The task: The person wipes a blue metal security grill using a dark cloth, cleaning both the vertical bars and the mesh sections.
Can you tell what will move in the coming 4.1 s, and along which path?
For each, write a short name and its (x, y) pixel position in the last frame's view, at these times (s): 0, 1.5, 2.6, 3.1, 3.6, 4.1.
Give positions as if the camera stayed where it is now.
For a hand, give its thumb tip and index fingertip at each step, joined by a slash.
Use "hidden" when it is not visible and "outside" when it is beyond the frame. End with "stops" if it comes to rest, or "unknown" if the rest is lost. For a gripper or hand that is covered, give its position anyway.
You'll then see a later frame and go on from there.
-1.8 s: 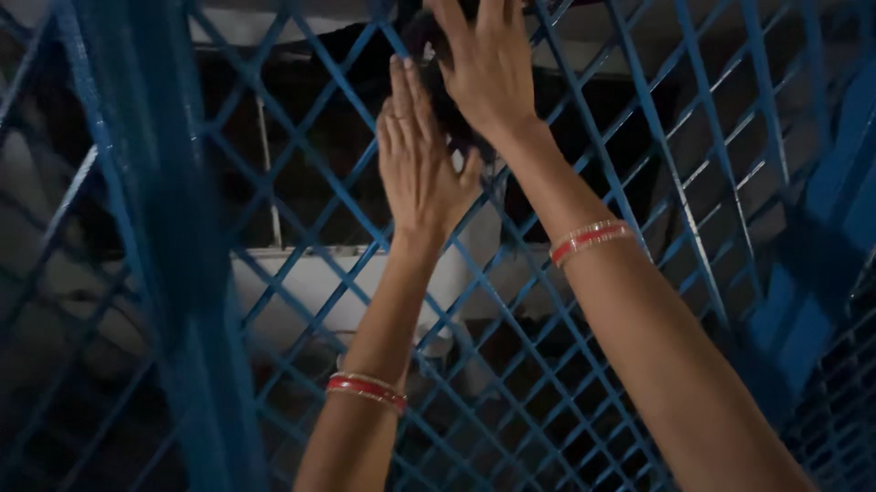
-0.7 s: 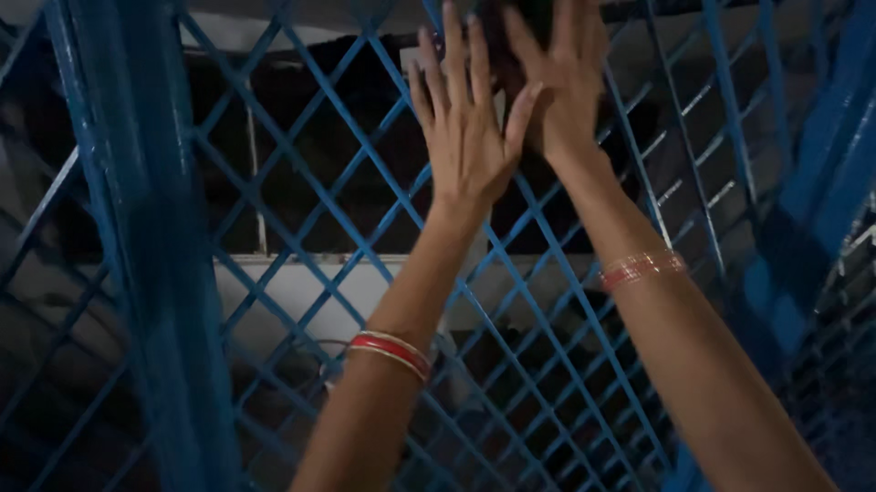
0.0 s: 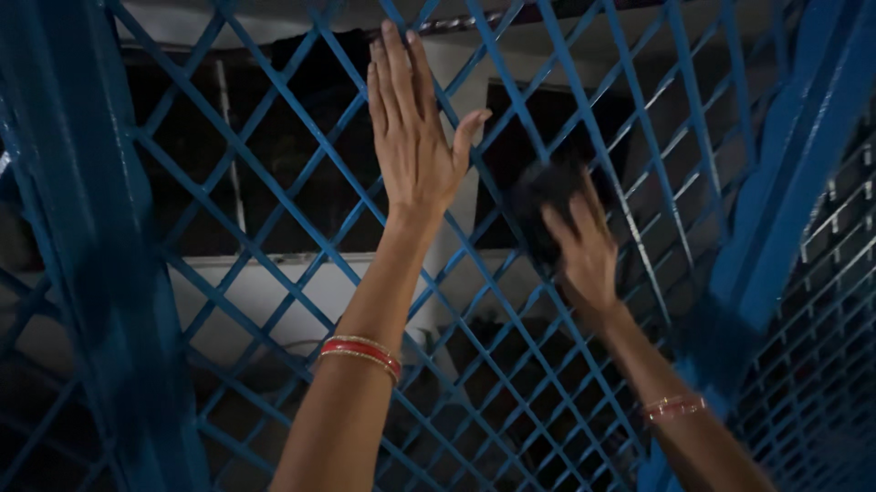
dark cleaning cloth: (547, 208) (608, 170) (509, 209) outside (362, 79) (471, 230)
left hand: (488, 111)/(410, 37) (522, 197)/(502, 106) (364, 155)/(332, 56) (359, 168)/(247, 62) (350, 161)/(248, 91) (339, 153)/(253, 83)
right hand: (573, 216)/(540, 198) (602, 228)/(587, 197) (526, 261)/(492, 232) (301, 37)/outside (404, 128)/(364, 97) (493, 276)/(463, 250)

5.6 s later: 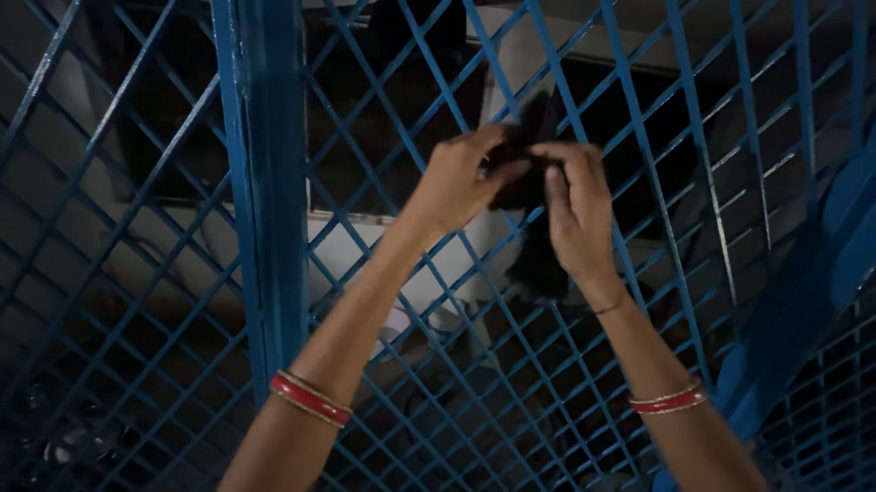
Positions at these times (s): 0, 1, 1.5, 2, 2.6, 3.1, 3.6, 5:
dark cleaning cloth: (531, 178) (535, 100) (535, 93) (535, 83) (547, 29) (478, 47) (534, 156) (468, 91)
left hand: (520, 159)/(508, 122) (477, 145)/(486, 121) (480, 145)/(489, 117) (478, 149)/(485, 116) (480, 144)/(484, 115) (483, 155)/(481, 130) (434, 155)/(427, 100) (411, 150)/(408, 121)
right hand: (549, 175)/(546, 154) (545, 114)/(527, 87) (546, 116)/(525, 92) (542, 116)/(521, 92) (552, 45)/outside (475, 70)/(468, 47) (531, 176)/(525, 155) (460, 121)/(465, 81)

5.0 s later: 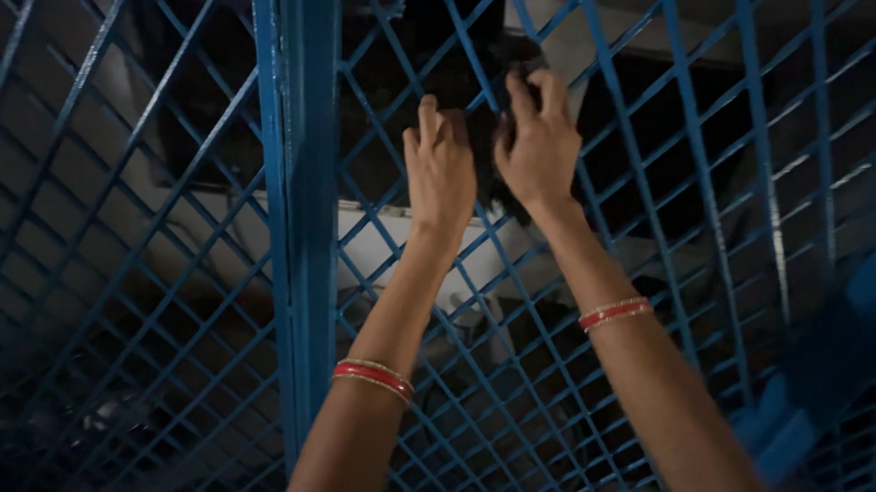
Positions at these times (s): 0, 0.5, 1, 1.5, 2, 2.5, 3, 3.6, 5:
dark cleaning cloth: (515, 89) (519, 170) (508, 245) (481, 267) (471, 331) (421, 249) (448, 315) (378, 356) (318, 260)
left hand: (450, 149)/(448, 119) (457, 151)/(449, 114) (460, 151)/(451, 111) (453, 254)/(467, 220) (442, 325)/(441, 287) (380, 316)/(368, 276) (400, 352)/(387, 315) (378, 356)/(356, 330) (319, 281)/(285, 231)
right hand: (503, 120)/(512, 78) (499, 194)/(513, 162) (491, 273)/(500, 235) (472, 290)/(477, 268) (461, 350)/(473, 323) (421, 280)/(416, 249) (439, 340)/(448, 314) (397, 379)/(402, 350) (448, 235)/(467, 196)

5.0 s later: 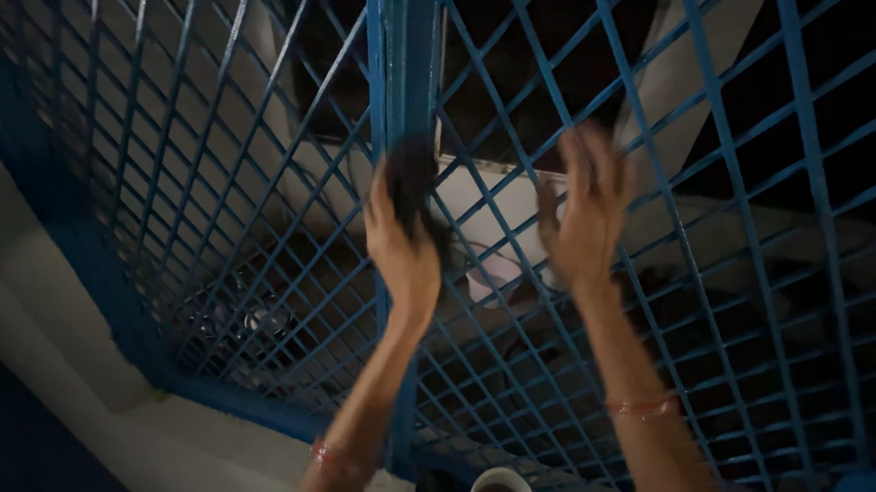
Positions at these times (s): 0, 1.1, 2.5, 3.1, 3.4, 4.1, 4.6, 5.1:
dark cleaning cloth: (413, 191) (484, 21) (540, 90) outside (585, 2) outside (772, 147) outside
left hand: (413, 213)/(386, 161) (491, 42)/outside (553, 100)/(608, 49) outside (617, 18)/outside outside (838, 114)/(875, 38) outside
right hand: (543, 174)/(569, 132) (599, 130)/(602, 88) (603, 134)/(619, 84) (615, 124)/(620, 87) (609, 138)/(628, 107) (759, 125)/(787, 95) (833, 159)/outside outside

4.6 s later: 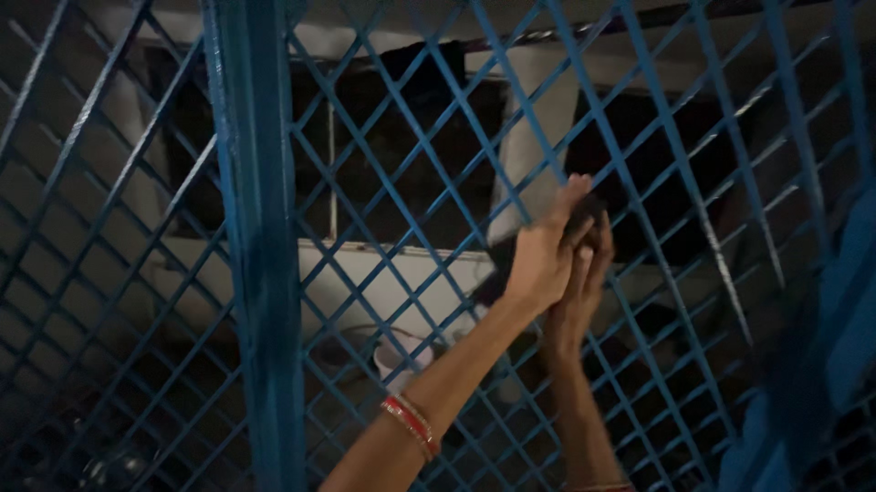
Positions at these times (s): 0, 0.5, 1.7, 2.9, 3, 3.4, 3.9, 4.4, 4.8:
dark cleaning cloth: (547, 243) (562, 38) (629, 98) (630, 143) (668, 217) (692, 65) (701, 158) (738, 42) (756, 171)
left hand: (577, 220)/(582, 172) (552, 90)/(526, 49) (576, 155)/(561, 80) (582, 152)/(565, 114) (567, 153)/(561, 117) (618, 146)/(625, 67) (630, 148)/(620, 80) (687, 127)/(674, 56) (679, 131)/(674, 66)
right hand: (583, 251)/(602, 216) (543, 65)/(582, 9) (651, 137)/(611, 100) (638, 183)/(613, 147) (673, 253)/(639, 218) (687, 103)/(713, 50) (693, 186)/(705, 148) (731, 76)/(743, 33) (768, 194)/(739, 160)

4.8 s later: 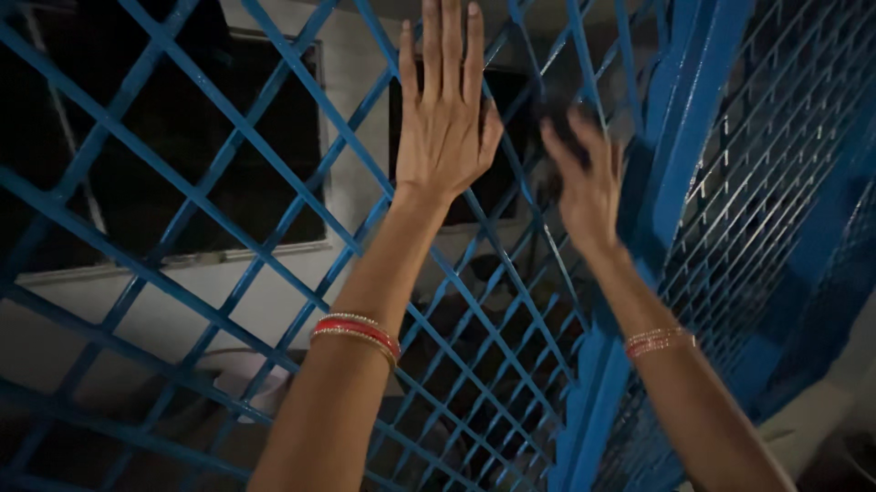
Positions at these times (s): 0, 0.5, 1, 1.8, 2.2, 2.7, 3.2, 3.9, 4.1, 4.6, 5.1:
dark cleaning cloth: (561, 137) (569, 28) (545, 158) (572, 100) outside (586, 114) outside outside outside (633, 103) outside
left hand: (486, 94)/(469, 7) (458, 102)/(463, 5) (459, 115)/(453, 23) (478, 118)/(547, 57) (468, 108)/(557, 40) (466, 102)/(502, 18) (569, 76)/outside (575, 90)/outside (580, 84)/outside (571, 74)/outside (606, 115)/(646, 49)
right hand: (573, 160)/(546, 126) (568, 59)/(561, 6) (552, 183)/(537, 145) (595, 136)/(574, 90) outside (580, 144)/(579, 82) (596, 6)/outside (668, 22)/outside (601, 10)/outside (625, 120)/(659, 84) (649, 41)/outside

